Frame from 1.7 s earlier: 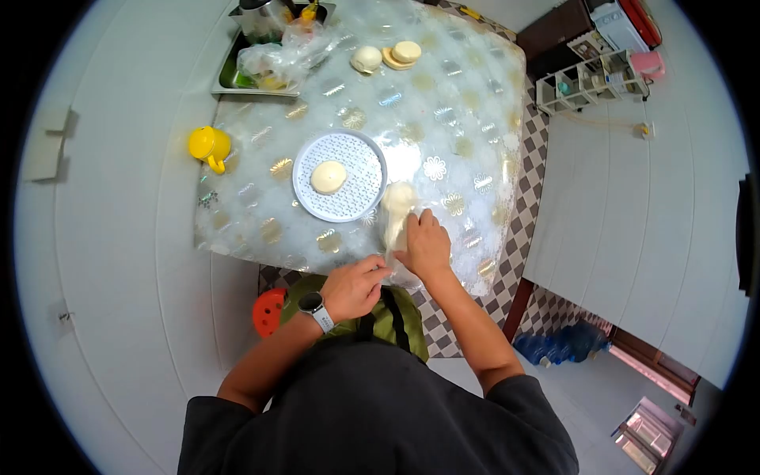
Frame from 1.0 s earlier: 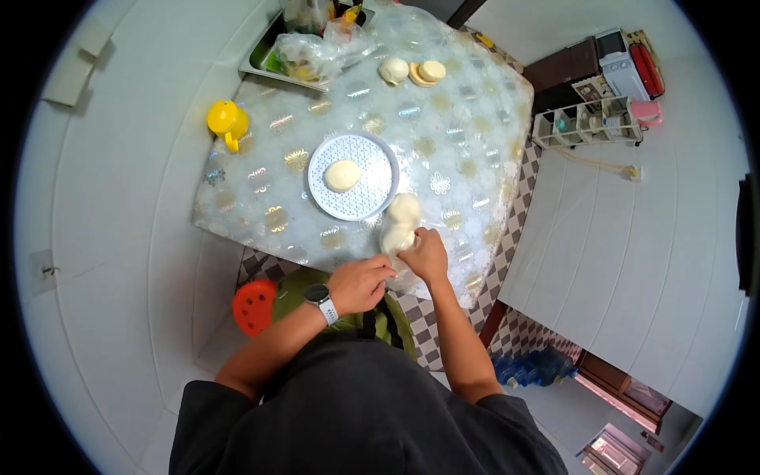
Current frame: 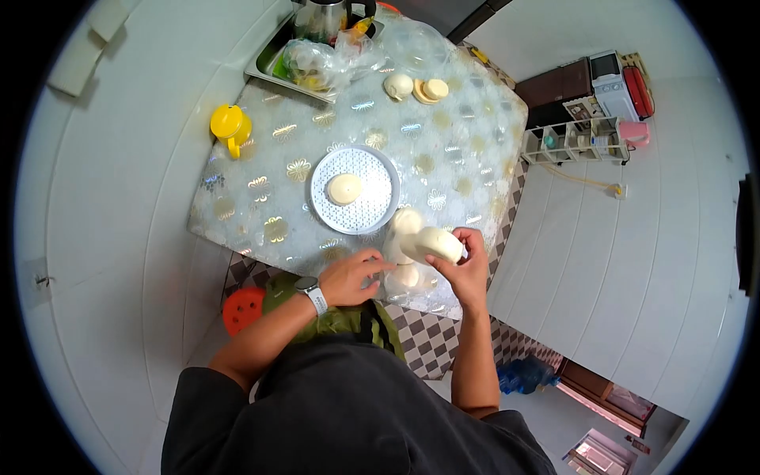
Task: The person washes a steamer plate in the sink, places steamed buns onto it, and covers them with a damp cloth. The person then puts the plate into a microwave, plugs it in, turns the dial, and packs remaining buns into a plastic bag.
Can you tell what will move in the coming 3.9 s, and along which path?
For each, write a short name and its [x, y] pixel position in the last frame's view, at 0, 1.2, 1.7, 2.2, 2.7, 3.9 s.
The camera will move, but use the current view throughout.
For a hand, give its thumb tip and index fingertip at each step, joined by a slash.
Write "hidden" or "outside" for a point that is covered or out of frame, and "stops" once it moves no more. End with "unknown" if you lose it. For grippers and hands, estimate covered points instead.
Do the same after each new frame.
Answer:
clear plastic bag: [408, 259] [404, 255] [404, 255] [404, 255] [404, 255] [412, 242]
white steamed bun: [344, 189] [331, 191] stops
white steamed bun: [442, 245] [348, 215] stops
white steamed bun: [417, 246] [366, 195] [363, 198] [365, 198] [377, 198] [379, 199]
left hand: [376, 287]/[390, 274] [332, 201]/[329, 173] [355, 233]/[345, 197] [358, 227]/[359, 198] [355, 226]/[355, 202] [398, 261]/[401, 245]
right hand: [429, 259]/[449, 241] [351, 231]/[363, 208] [380, 213]/[374, 178] [378, 210]/[380, 187] [390, 213]/[394, 189] [395, 259]/[415, 254]

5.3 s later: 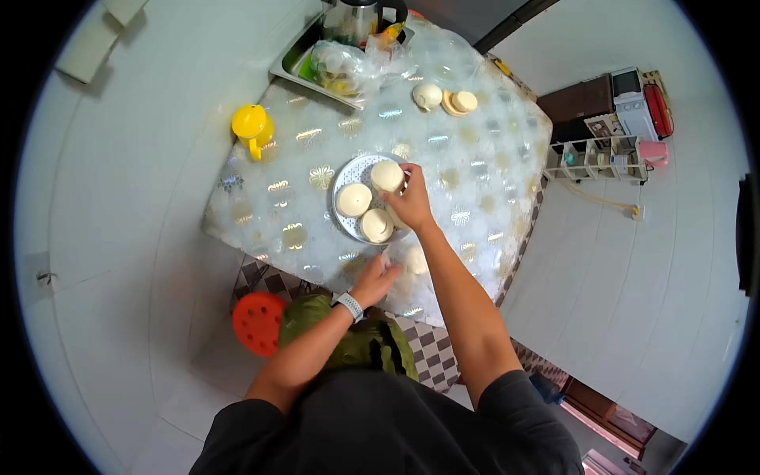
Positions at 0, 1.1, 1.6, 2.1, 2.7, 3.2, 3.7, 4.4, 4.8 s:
clear plastic bag: [410, 268] [405, 278] [410, 278] [397, 289] [406, 271] [415, 284] [437, 293] [424, 292] [349, 299]
white steamed bun: [417, 259] [411, 260] [474, 258] [379, 204] stops
white steamed bun: hidden [397, 289] [397, 289] [397, 289] [400, 287] [416, 296] [436, 301] [433, 304] [446, 254]
left hand: [400, 269]/[387, 271] [386, 278]/[391, 255] [383, 274]/[384, 261] [388, 279]/[379, 267] [381, 267]/[375, 267] [402, 268]/[407, 274] [429, 281]/[436, 281] [414, 283]/[426, 266] [321, 295]/[338, 283]
right hand: [385, 193]/[402, 166] [420, 280]/[422, 248] [472, 270]/[477, 244] [391, 224]/[405, 195] [409, 290]/[417, 274] [417, 308]/[425, 279] [456, 311]/[453, 282] [431, 310]/[436, 281] [463, 240]/[450, 233]

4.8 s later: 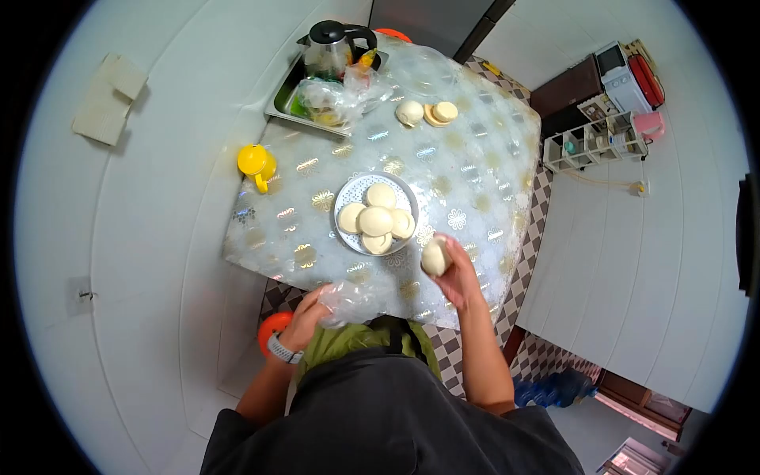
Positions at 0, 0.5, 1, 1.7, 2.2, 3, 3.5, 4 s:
round perforated steamer plate: [375, 214] [375, 214] [375, 214] [375, 214] [375, 214] [372, 215] [376, 222] [429, 262]
clear plastic bag: [349, 303] [316, 305] [315, 298] [350, 277] [380, 273] [482, 308] [495, 315] [480, 313]
white steamed bun: [350, 217] [350, 217] [350, 217] [350, 217] [350, 217] [350, 218] [355, 230] [400, 271]
white steamed bun: [376, 242] [376, 242] [376, 242] [376, 242] [376, 242] [373, 238] [380, 243] [426, 292]
white steamed bun: [401, 223] [401, 223] [401, 223] [401, 223] [401, 223] [389, 221] [393, 219] [440, 257]
white steamed bun: [380, 196] [380, 196] [380, 196] [380, 196] [380, 196] [380, 203] [385, 212] [443, 251]
white steamed bun: [375, 221] [380, 216] [385, 211] [399, 197] [406, 195] [396, 197] [401, 196] [458, 234]
white steamed bun: [436, 255] [352, 192] [356, 193] [356, 193] [356, 193] [356, 194] [357, 206] [411, 243]
left hand: [325, 301]/[339, 289] [305, 309]/[303, 300] [294, 290]/[310, 275] [349, 250]/[339, 242] [367, 256]/[365, 244] [351, 239]/[337, 234] [359, 248]/[363, 243] [395, 305]/[396, 288]
right hand: [447, 241]/[437, 236] [348, 208]/[364, 183] [385, 226]/[397, 199] [397, 208]/[415, 187] [399, 265]/[406, 230] [491, 313]/[498, 297] [500, 322]/[510, 307] [491, 323]/[494, 310]

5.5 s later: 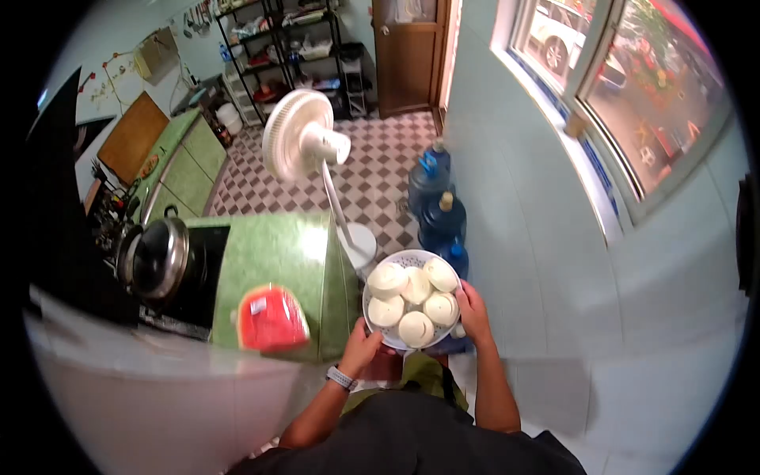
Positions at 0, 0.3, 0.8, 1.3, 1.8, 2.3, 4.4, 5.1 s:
round perforated steamer plate: [412, 299] [418, 196] [382, 68] [349, 62] [332, 67] [293, 75] hidden [178, 123]
white steamed bun: [385, 310] [395, 206] [376, 76] [349, 68] [325, 72] [287, 80] hidden hidden
white steamed bun: [416, 329] [425, 213] [390, 71] [362, 55] [343, 61] [301, 69] hidden hidden
white steamed bun: [441, 309] [446, 198] [400, 60] [362, 49] [344, 55] [303, 63] hidden hidden
white steamed bun: [414, 285] [422, 183] [385, 59] [350, 54] [327, 63] [289, 72] hidden hidden
white steamed bun: [441, 274] [442, 165] [384, 42] [347, 43] [332, 51] [292, 60] hidden hidden
white steamed bun: [387, 280] [395, 180] [369, 60] [338, 60] [314, 70] [278, 79] hidden hidden
left hand: [381, 331]/[377, 320] [395, 210]/[389, 206] [377, 75]/[371, 82] [351, 52]/[339, 59] [332, 53]/[325, 59] [288, 65]/[283, 70] unknown
right hand: [459, 290]/[454, 280] [461, 176]/[453, 174] [419, 58]/[413, 67] [360, 46]/[356, 53] [340, 34]/[337, 36] [302, 44]/[298, 45] unknown

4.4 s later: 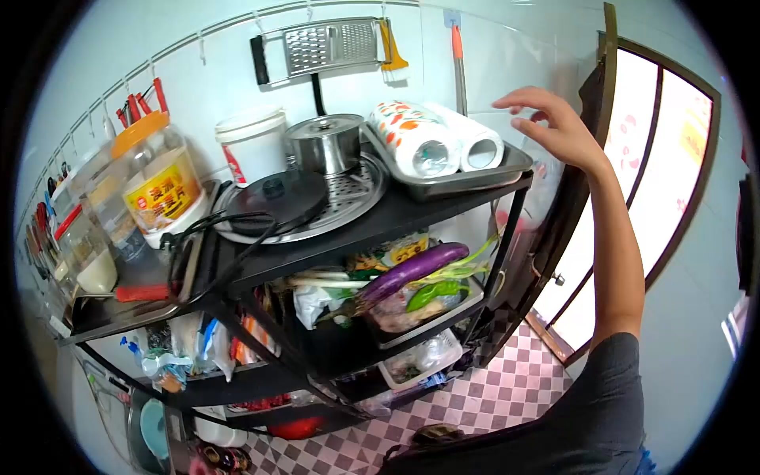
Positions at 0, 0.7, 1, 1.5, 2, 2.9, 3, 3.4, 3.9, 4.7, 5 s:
white paper towel roll: [465, 139] [442, 143] [447, 143] [462, 138] [476, 129] [497, 135] [505, 139] hidden hidden hidden hidden
white paper towel sheet: hidden hidden [481, 76] [486, 81] [499, 74] [518, 43] [526, 72] [533, 296] outside outside [130, 457]

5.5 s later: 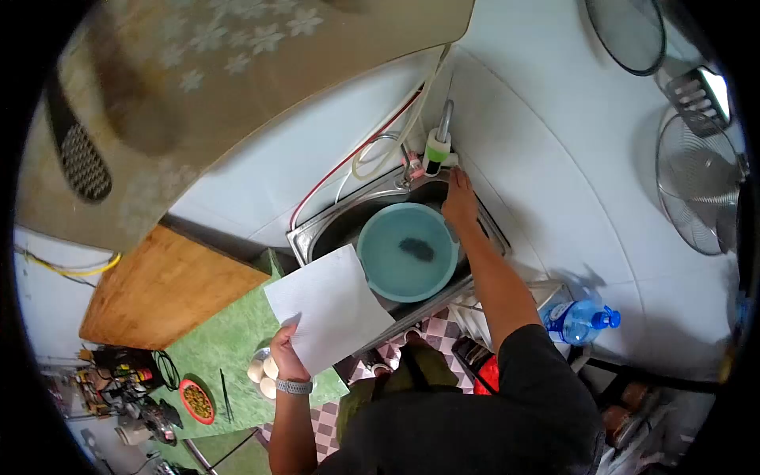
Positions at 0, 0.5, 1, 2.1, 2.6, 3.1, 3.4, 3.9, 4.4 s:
white paper towel sheet: [328, 309] [346, 276] [437, 235] [412, 197] [434, 199] [409, 222] [386, 236] [355, 249] [361, 257]
left hand: [290, 326]/[306, 313] [322, 298]/[337, 283] [456, 257]/[453, 226] [399, 222]/[380, 202] [406, 213]/[408, 205] [421, 237]/[405, 211] [377, 249]/[389, 255] [350, 278]/[359, 272] [352, 285]/[354, 285]
right hand: [451, 197]/[453, 168] [440, 236]/[440, 227] [466, 230]/[444, 214] [439, 184]/[427, 166] [455, 190]/[448, 172] [406, 200]/[400, 196] [377, 223]/[391, 214] [342, 239]/[364, 228] [347, 245]/[361, 242]

